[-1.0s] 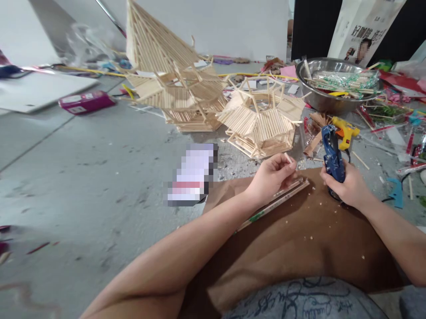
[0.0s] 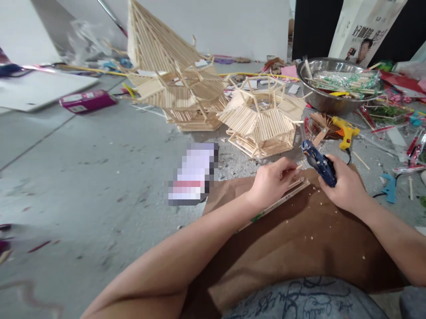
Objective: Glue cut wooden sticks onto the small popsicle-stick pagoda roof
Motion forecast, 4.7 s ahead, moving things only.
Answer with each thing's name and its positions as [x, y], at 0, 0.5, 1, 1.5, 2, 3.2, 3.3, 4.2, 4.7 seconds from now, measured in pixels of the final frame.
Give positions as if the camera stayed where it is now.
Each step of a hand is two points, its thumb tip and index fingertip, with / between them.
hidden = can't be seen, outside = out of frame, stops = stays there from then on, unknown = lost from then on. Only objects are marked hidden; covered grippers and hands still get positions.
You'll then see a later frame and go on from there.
blue cutting pliers: [320, 164] [313, 171] [313, 171] [314, 173] [318, 164] [320, 174] stops
short wooden stick: [297, 166] [290, 166] [289, 168] [291, 169] [295, 161] [275, 110] [273, 107] [266, 94] [268, 93]
left hand: [296, 171]/[296, 173] [289, 168]/[291, 172] [292, 170]/[292, 174] [294, 170]/[291, 177] [295, 164]/[295, 168] [271, 115]/[273, 116] [267, 112]/[271, 111] [262, 99]/[263, 101] [264, 97]/[263, 102]
right hand: [321, 179]/[321, 160] [322, 184]/[318, 165] [322, 184]/[317, 166] [321, 185]/[319, 173] [319, 174]/[327, 161] [278, 109]/[278, 114] [277, 105]/[277, 110] [266, 91]/[268, 97] [264, 95]/[268, 93]

